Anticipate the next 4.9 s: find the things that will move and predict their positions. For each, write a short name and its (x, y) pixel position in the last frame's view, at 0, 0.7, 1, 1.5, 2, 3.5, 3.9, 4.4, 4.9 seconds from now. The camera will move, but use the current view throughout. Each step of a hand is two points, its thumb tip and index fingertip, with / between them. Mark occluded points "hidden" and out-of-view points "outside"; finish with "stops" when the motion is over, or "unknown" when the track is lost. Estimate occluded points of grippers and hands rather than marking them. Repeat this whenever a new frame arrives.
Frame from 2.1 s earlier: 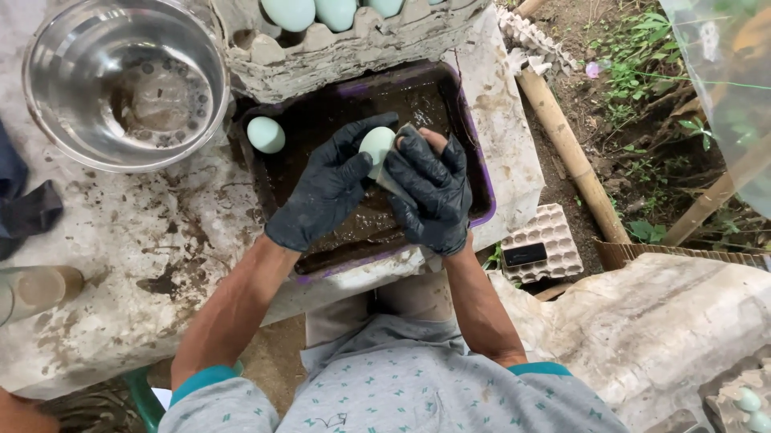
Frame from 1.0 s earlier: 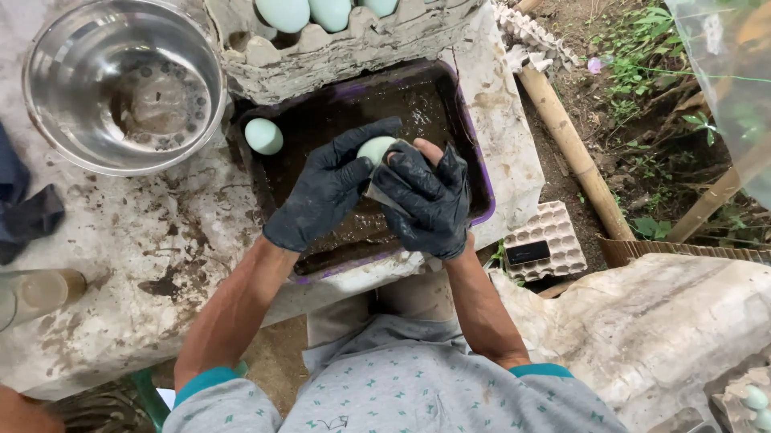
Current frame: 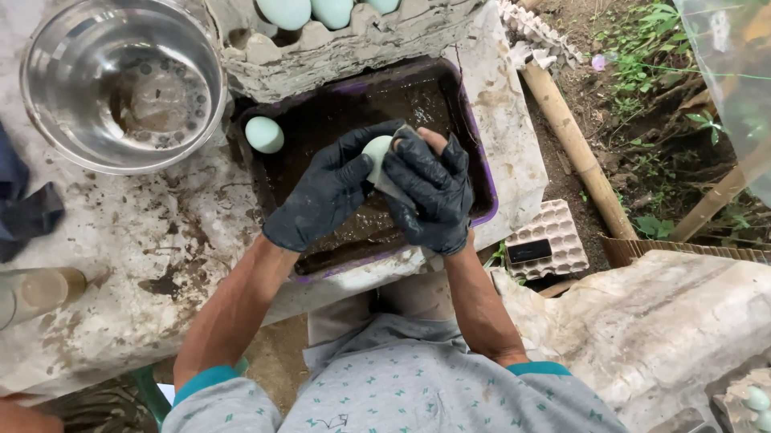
gray scrubbing pad: (392, 177) (392, 179) (388, 183) (396, 176) (379, 194) (382, 186) (378, 195) (389, 179) (383, 188)
left hand: (375, 150)/(389, 119) (371, 149)/(388, 119) (377, 160)/(390, 127) (368, 150)/(384, 115) (372, 148)/(385, 117) (364, 139)/(382, 112) (365, 143)/(382, 119) (382, 151)/(397, 119) (364, 140)/(378, 113)
right hand: (388, 186)/(386, 163) (388, 192)/(387, 164) (386, 193)/(383, 164) (398, 187)/(395, 160) (379, 204)/(370, 183) (388, 197)/(379, 172) (381, 204)/(371, 179) (390, 193)/(391, 163) (378, 197)/(374, 168)

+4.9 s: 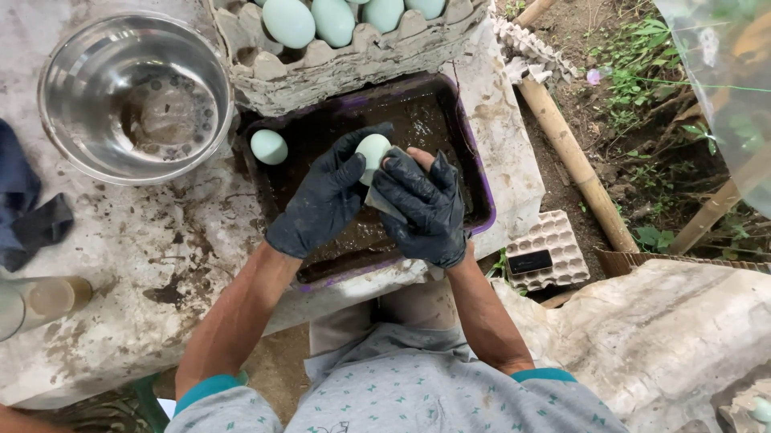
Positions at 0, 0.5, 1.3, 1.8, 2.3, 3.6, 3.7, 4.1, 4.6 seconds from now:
gray scrubbing pad: (383, 197) (387, 191) (391, 190) (390, 193) (393, 185) (397, 186) (381, 198) (372, 207) (398, 185)
left hand: (364, 151)/(377, 126) (363, 149)/(382, 127) (374, 157)/(385, 125) (378, 160)/(391, 129) (360, 145)/(380, 123) (371, 160)/(387, 131) (367, 156)/(382, 128) (358, 149)/(377, 126) (379, 158)/(393, 132)
right hand: (378, 205)/(374, 177) (389, 197)/(382, 177) (392, 199)/(388, 170) (386, 203)/(385, 175) (390, 193)/(390, 168) (391, 194)/(395, 164) (379, 207)/(375, 182) (375, 213)/(368, 189) (393, 197)/(396, 165)

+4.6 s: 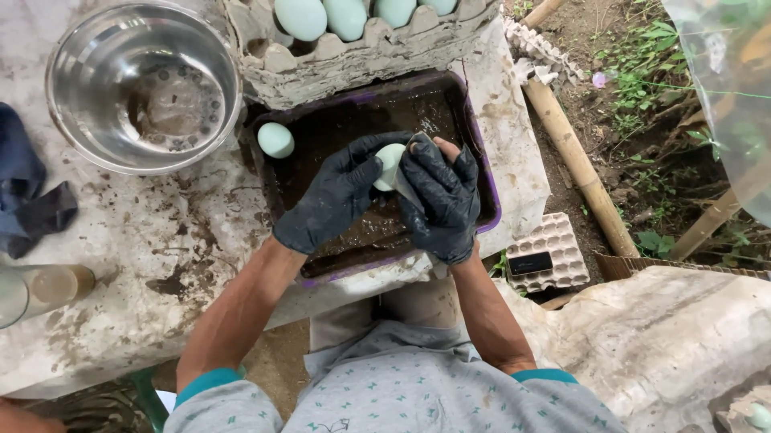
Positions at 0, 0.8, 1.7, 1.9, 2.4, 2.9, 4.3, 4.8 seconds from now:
pale blue-green egg: (390, 166) (385, 157) (383, 157) (380, 151) (383, 153) (385, 157) (386, 158) (380, 151)
gray scrubbing pad: (406, 182) (400, 182) (396, 183) (390, 189) (386, 195) (398, 185) stops
left hand: (388, 153)/(403, 128) (377, 147)/(393, 120) (384, 151)/(399, 121) (371, 145)/(386, 123) (370, 146)/(386, 123) (375, 147)/(391, 121) (376, 146)/(395, 121) (369, 146)/(386, 122)
right hand: (401, 193)/(405, 161) (395, 191)/(398, 163) (393, 194)/(393, 168) (390, 194)/(386, 176) (390, 202)/(383, 178) (395, 199)/(394, 167) stops

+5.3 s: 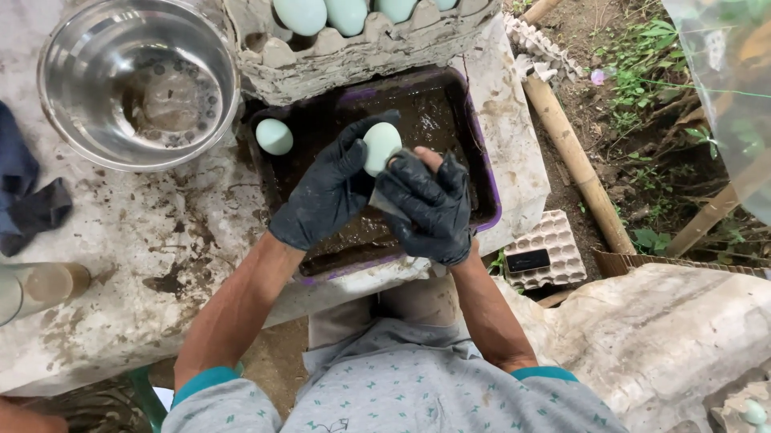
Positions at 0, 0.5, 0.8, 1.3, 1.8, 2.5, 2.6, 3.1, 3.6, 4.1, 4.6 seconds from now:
gray scrubbing pad: (384, 197) (390, 190) (382, 198) (392, 185) (383, 193) (390, 187) (403, 179) (380, 199) (400, 180) (388, 191) (394, 184)
left hand: (363, 142)/(381, 117) (362, 140)/(379, 119) (364, 144)/(377, 124) (372, 146)/(382, 116) (371, 146)/(381, 115) (374, 141)/(390, 114) (374, 143)/(388, 116) (379, 148)/(389, 124) (375, 145)/(388, 114) (377, 142)/(395, 122) (380, 151)/(390, 122)
right hand: (386, 207)/(380, 184) (391, 199)/(386, 172) (382, 209)/(378, 184) (393, 195)/(391, 170) (386, 206)/(380, 180) (392, 197)/(386, 170) (398, 188)/(402, 156) (381, 206)/(373, 181) (397, 186)/(400, 161) (390, 197)/(385, 170) (394, 194)/(390, 167)

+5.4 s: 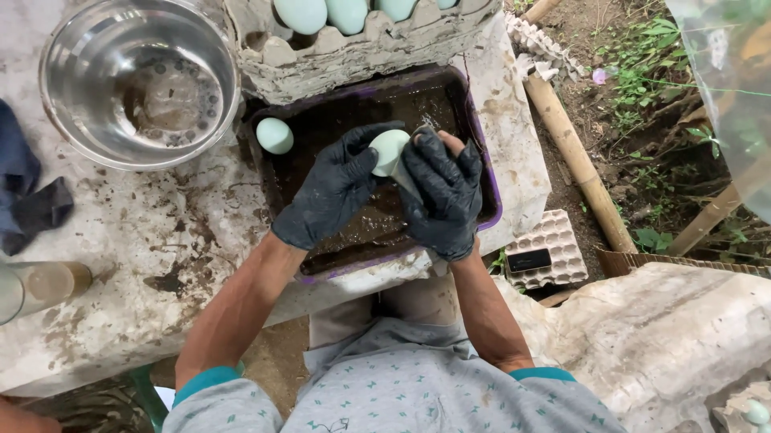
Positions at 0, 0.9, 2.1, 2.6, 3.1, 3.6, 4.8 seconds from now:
gray scrubbing pad: (406, 176) (389, 188) (388, 187) (406, 173) (389, 188) (385, 190) (401, 176)
left hand: (383, 148)/(393, 121) (381, 145)/(392, 120) (382, 149)/(388, 118) (379, 141)/(392, 116) (383, 148)/(391, 119) (374, 133)/(389, 111) (391, 142)/(401, 116)
right hand: (401, 180)/(406, 153) (389, 198)/(387, 169) (386, 195)/(384, 168) (402, 180)/(408, 152) (389, 198)/(385, 171) (386, 195)/(381, 169) (397, 181)/(400, 155)

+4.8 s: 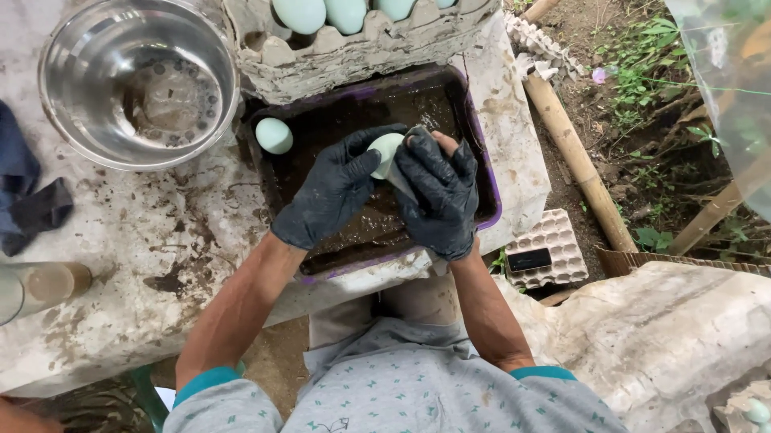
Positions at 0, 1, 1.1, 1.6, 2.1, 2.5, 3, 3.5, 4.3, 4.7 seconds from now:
gray scrubbing pad: (400, 177) (385, 191) (402, 176) (405, 176) (383, 192) (385, 189) (409, 172) (421, 163) (390, 192) (400, 182)
right hand: (396, 181)/(399, 156) (386, 193)/(380, 169) (401, 182)/(401, 156) (397, 177)/(403, 152) (382, 197)/(379, 174) (382, 195)/(379, 168) (399, 182)/(409, 150) (411, 177)/(419, 141) (388, 200)/(386, 177) (395, 195)/(397, 163)

